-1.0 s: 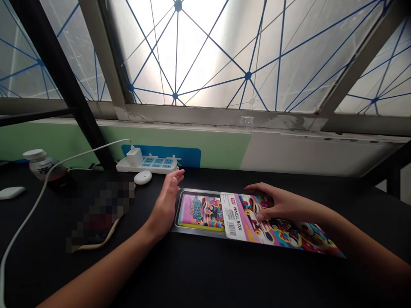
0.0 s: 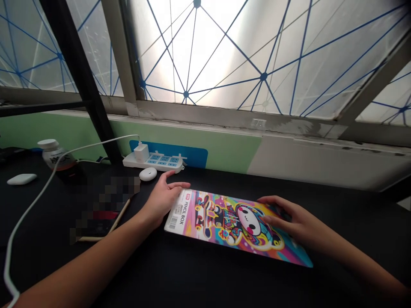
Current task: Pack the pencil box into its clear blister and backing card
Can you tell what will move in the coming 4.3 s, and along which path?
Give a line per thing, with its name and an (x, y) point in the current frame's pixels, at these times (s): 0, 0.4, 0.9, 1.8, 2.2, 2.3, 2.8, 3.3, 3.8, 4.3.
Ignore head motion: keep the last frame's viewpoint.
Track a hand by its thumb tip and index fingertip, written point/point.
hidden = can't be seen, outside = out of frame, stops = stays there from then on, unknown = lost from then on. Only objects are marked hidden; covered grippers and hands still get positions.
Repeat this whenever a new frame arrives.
colorful cartoon pencil box: (215, 216) (218, 214) (222, 213) (229, 205) (223, 210) (220, 213) (219, 212) (219, 211) (214, 208) (213, 205)
clear plastic blister: hidden hidden (230, 214) (232, 208) (228, 212) (226, 215) (225, 213) (223, 211) (222, 209) (219, 208)
printed cartoon backing card: (231, 223) (228, 216) (217, 225) (235, 198) (228, 201) (222, 201) (217, 206) (237, 209) (266, 214) (285, 221)
left hand: (184, 187)/(176, 173) (182, 174)/(186, 177) (198, 202)/(200, 190) (202, 206)/(205, 173) (198, 214)/(198, 200) (200, 220)/(199, 203) (210, 233)/(203, 186) (207, 231)/(202, 187) (206, 232)/(202, 189) (212, 223)/(207, 190)
right hand: (264, 218)/(258, 205) (268, 215)/(271, 203) (265, 232)/(254, 208) (269, 219)/(276, 195) (266, 223)/(259, 204) (266, 224)/(255, 205) (242, 248)/(231, 209) (257, 244)/(246, 205) (263, 239)/(250, 208) (257, 225)/(237, 207)

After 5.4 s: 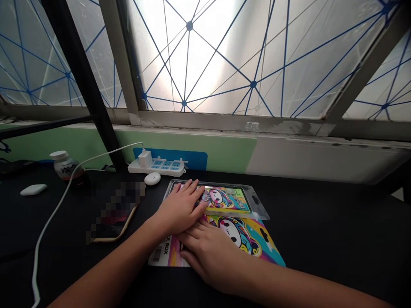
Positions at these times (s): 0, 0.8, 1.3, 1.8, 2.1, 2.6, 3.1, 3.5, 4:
colorful cartoon pencil box: (213, 198) (213, 198) (207, 196) (216, 243) (221, 241) (227, 245) (224, 236) (222, 240) (215, 236)
left hand: (207, 203)/(206, 189) (202, 200)/(200, 184) (190, 194)/(190, 175) (181, 259)/(189, 231) (182, 259)/(183, 212) (183, 264)/(174, 201) (180, 244)/(182, 222) (178, 235)/(174, 220) (180, 255)/(174, 202)
right hand: (181, 252)/(174, 244) (228, 204)/(227, 190) (233, 200)/(233, 191) (263, 272)/(253, 253) (263, 274)/(251, 233) (276, 220)/(266, 223) (265, 242)/(259, 228) (255, 229)/(269, 236) (210, 223)/(216, 220)

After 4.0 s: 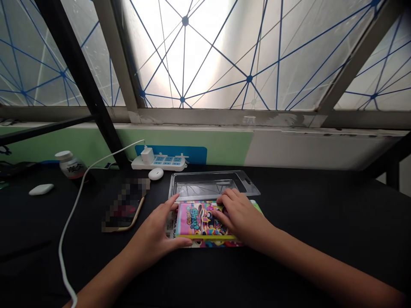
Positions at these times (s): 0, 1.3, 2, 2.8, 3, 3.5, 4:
colorful cartoon pencil box: (217, 221) (223, 220) (226, 207) (217, 184) (217, 184) (214, 186) (210, 194)
left hand: (187, 238)/(179, 194) (171, 223)/(178, 198) (191, 219)/(181, 181) (194, 190)/(185, 175) (194, 188)/(188, 175) (201, 192)/(198, 177) (205, 193)/(200, 178)
right hand: (212, 210)/(218, 208) (273, 230)/(260, 211) (270, 222)/(264, 199) (243, 202)/(239, 179) (246, 201)/(238, 181) (247, 201)/(237, 194) (236, 237)/(228, 209)

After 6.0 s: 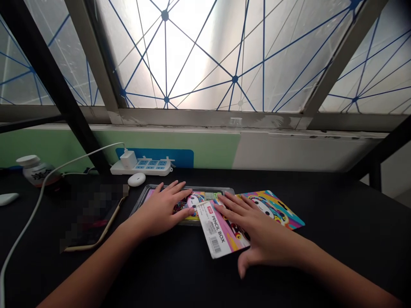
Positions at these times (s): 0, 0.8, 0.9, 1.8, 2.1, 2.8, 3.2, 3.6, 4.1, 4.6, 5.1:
printed cartoon backing card: (250, 220) (271, 195) (268, 195) (264, 213) (252, 212) (240, 209) (225, 208) (205, 205) (210, 204) (212, 209) (207, 203)
left hand: (194, 211)/(193, 191) (191, 209)/(192, 190) (190, 208)/(191, 189) (201, 208)/(198, 194) (206, 206)/(204, 188) (164, 171)/(174, 169) (142, 164)/(164, 165) (144, 163)/(163, 165) (167, 193)/(169, 174) (173, 187)/(169, 177) (160, 168)/(166, 183)
right hand: (234, 264)/(215, 204) (255, 204)/(234, 190) (253, 203)/(233, 189) (236, 222)/(221, 192) (191, 240)/(198, 200) (183, 234)/(193, 196) (159, 235)/(179, 195) (159, 229)/(171, 191) (231, 198)/(231, 186) (229, 200)/(231, 192) (229, 202)/(240, 193)

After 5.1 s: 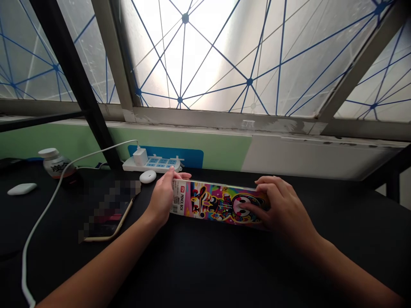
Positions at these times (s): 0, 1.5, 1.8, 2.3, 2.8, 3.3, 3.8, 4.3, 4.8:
colorful cartoon pencil box: hidden (222, 204) (225, 205) (219, 215) (217, 212) (214, 210) (205, 208) (197, 200) (211, 196)
clear plastic blister: hidden (224, 206) (228, 208) (222, 217) (221, 215) (219, 213) (209, 210) (201, 203) (215, 199)
printed cartoon backing card: (222, 203) (223, 208) (227, 198) (222, 205) (221, 207) (252, 209) (267, 212) (297, 211) (253, 261)
left hand: (176, 166)/(181, 182) (191, 217)/(212, 190) (205, 216)/(211, 178) (205, 216)/(207, 207) (217, 229)/(213, 194) (212, 229)/(203, 188) (201, 213)/(197, 188) (187, 198)/(186, 181) (198, 191)/(195, 182)
right hand: (243, 203)/(255, 195) (241, 216)/(241, 187) (243, 222)/(245, 182) (238, 217)/(231, 206) (215, 232)/(206, 207) (250, 225)/(243, 209) (238, 227)/(222, 205) (271, 210)/(246, 195) (202, 301)/(183, 261)

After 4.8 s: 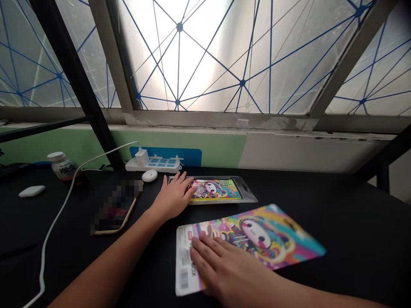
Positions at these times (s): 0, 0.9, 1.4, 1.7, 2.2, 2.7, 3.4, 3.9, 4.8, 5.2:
colorful cartoon pencil box: (207, 189) (207, 189) (207, 189) (208, 191) (203, 189) (216, 225) (227, 231) (223, 226) (219, 229) (215, 230)
printed cartoon backing card: (245, 245) (215, 229) stops
left hand: (197, 187)/(194, 179) (198, 192)/(198, 183) (197, 190)/(198, 181) (198, 191)/(197, 180) (194, 189)/(192, 171) (184, 229)/(197, 222) (184, 253)/(184, 203) (183, 238)/(183, 210) (183, 226)/(178, 206) (188, 247)/(176, 194)
right hand: (201, 280)/(184, 248) (182, 241)/(171, 230) (206, 198)/(204, 198) (224, 198)/(220, 182) (224, 196)/(224, 182) (263, 231)/(250, 223) (261, 223)/(255, 215) (266, 236)/(252, 214) (245, 218)/(253, 218) (207, 218)/(217, 214)

